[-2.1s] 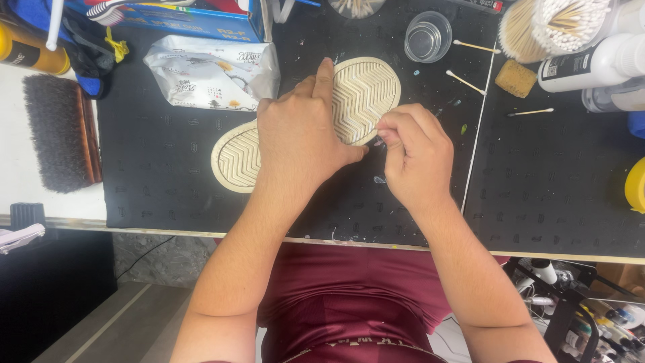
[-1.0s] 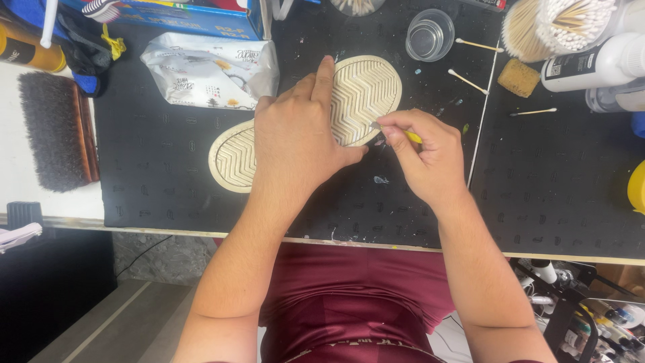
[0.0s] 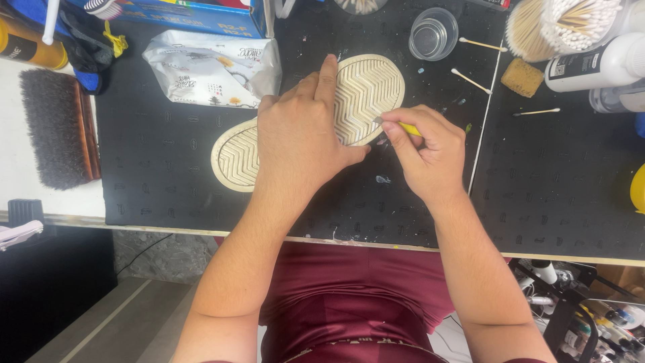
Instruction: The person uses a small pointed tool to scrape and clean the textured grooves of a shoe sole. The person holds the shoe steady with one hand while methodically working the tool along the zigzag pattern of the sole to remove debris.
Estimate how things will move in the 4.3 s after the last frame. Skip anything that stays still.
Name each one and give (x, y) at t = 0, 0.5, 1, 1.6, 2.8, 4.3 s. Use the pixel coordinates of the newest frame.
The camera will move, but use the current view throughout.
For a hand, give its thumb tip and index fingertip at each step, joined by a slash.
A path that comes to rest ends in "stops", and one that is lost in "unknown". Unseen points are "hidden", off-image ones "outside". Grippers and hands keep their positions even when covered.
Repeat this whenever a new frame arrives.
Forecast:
white shoe with cream zigzag sole: (307, 123) (308, 121) (308, 123) (307, 123) (294, 128) (296, 127)
yellow-handled pointed tool: (400, 126) (401, 128) (402, 132) (385, 124) (358, 108) hidden
left hand: (360, 153)/(326, 55) (359, 151)/(326, 54) (360, 151)/(325, 55) (359, 154)/(325, 54) (356, 136)/(289, 57) (356, 138)/(293, 52)
right hand: (387, 125)/(386, 116) (389, 124)/(387, 117) (387, 132)/(382, 123) (386, 127)/(388, 120) (365, 106)/(363, 104) (373, 108)/(364, 105)

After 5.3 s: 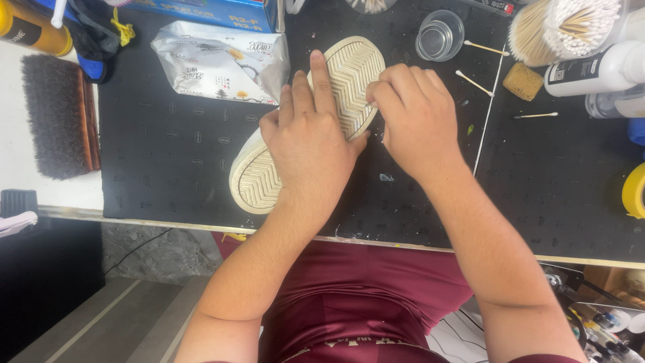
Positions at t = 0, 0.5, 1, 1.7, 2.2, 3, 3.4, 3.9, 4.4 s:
white shoe with cream zigzag sole: (307, 125) (301, 118) (304, 115) (304, 112) stops
left hand: (364, 138)/(310, 53) (352, 164)/(349, 56) (354, 161)/(352, 56) (352, 162)/(351, 54) (352, 162)/(350, 53) stops
right hand: (383, 101)/(374, 97) (388, 117)/(385, 113) (393, 127)/(378, 125) (388, 124)/(376, 118) (389, 124)/(378, 120) (393, 128)/(379, 122) (391, 128)/(376, 121) (391, 121)/(376, 115) (390, 129)/(379, 121)

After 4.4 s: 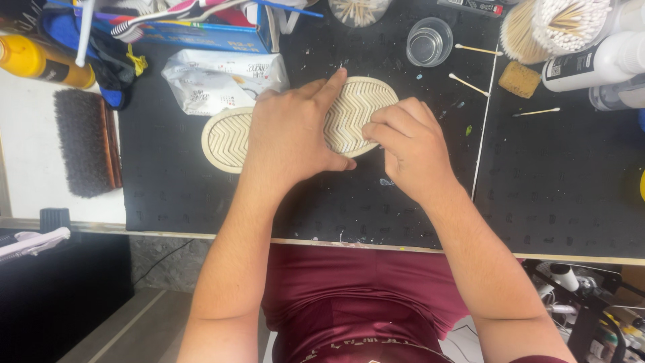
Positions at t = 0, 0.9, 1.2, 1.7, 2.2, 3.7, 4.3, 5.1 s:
left hand: (347, 169)/(339, 68) (347, 169)/(339, 69) (348, 169)/(340, 68) (345, 169)/(337, 70) (356, 146)/(309, 55) (358, 149)/(314, 60) stops
right hand: (380, 139)/(367, 133) (377, 131)/(363, 127) (381, 136)/(367, 129) (379, 133)/(376, 132) (388, 127)/(385, 119) (374, 121)/(375, 123) (376, 116)/(379, 116) (373, 115)/(376, 117)

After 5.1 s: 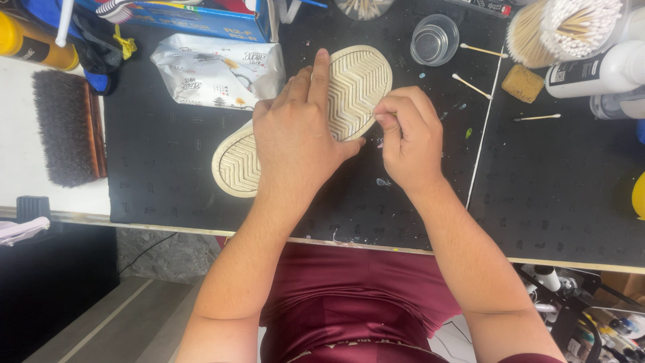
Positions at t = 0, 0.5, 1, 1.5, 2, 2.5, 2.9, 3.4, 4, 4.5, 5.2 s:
yellow-handled pointed tool: hidden hidden hidden hidden hidden (373, 119) (373, 119) (391, 107) (396, 115) (394, 123) (398, 116)
right hand: (379, 109)/(382, 111) (378, 116)/(378, 118) (381, 110)/(381, 111) (384, 121)/(379, 120) (381, 116)/(377, 116) (382, 115)/(379, 113) (385, 124)/(378, 118) (372, 110)/(377, 107) (374, 114)/(383, 111) (372, 123)/(383, 120) (377, 115)/(385, 112)

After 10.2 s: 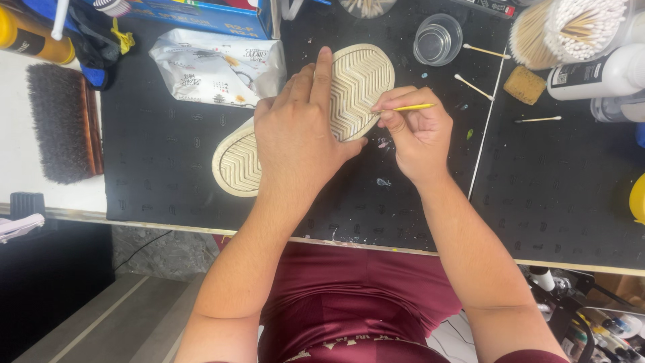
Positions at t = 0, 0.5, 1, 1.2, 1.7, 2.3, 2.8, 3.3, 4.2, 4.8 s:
white shoe with cream zigzag sole: (303, 120) (302, 120) (306, 128) (303, 133) (306, 137) (301, 131) (299, 133) (303, 129) (302, 123) (298, 123)
yellow-handled pointed tool: (405, 109) (407, 115) (448, 101) (446, 121) (398, 122) (377, 108) (371, 117) (358, 117) (351, 125) hidden
left hand: (360, 144)/(322, 46) (359, 146)/(318, 46) (374, 146)/(333, 66) (373, 141)/(346, 78) (370, 166)/(348, 80) (368, 156)/(350, 73) (330, 170)/(339, 80) (339, 169)/(336, 72) (338, 160)/(317, 70) (336, 158)/(317, 68)
right hand: (384, 111)/(388, 105) (383, 118)/(390, 112) (431, 101)/(438, 95) (430, 118)/(436, 111) (396, 125)/(400, 117) (382, 108)/(382, 104) (374, 119)/(375, 111) (364, 119)/(363, 113) (360, 124)/(355, 122) (355, 117)/(348, 116)

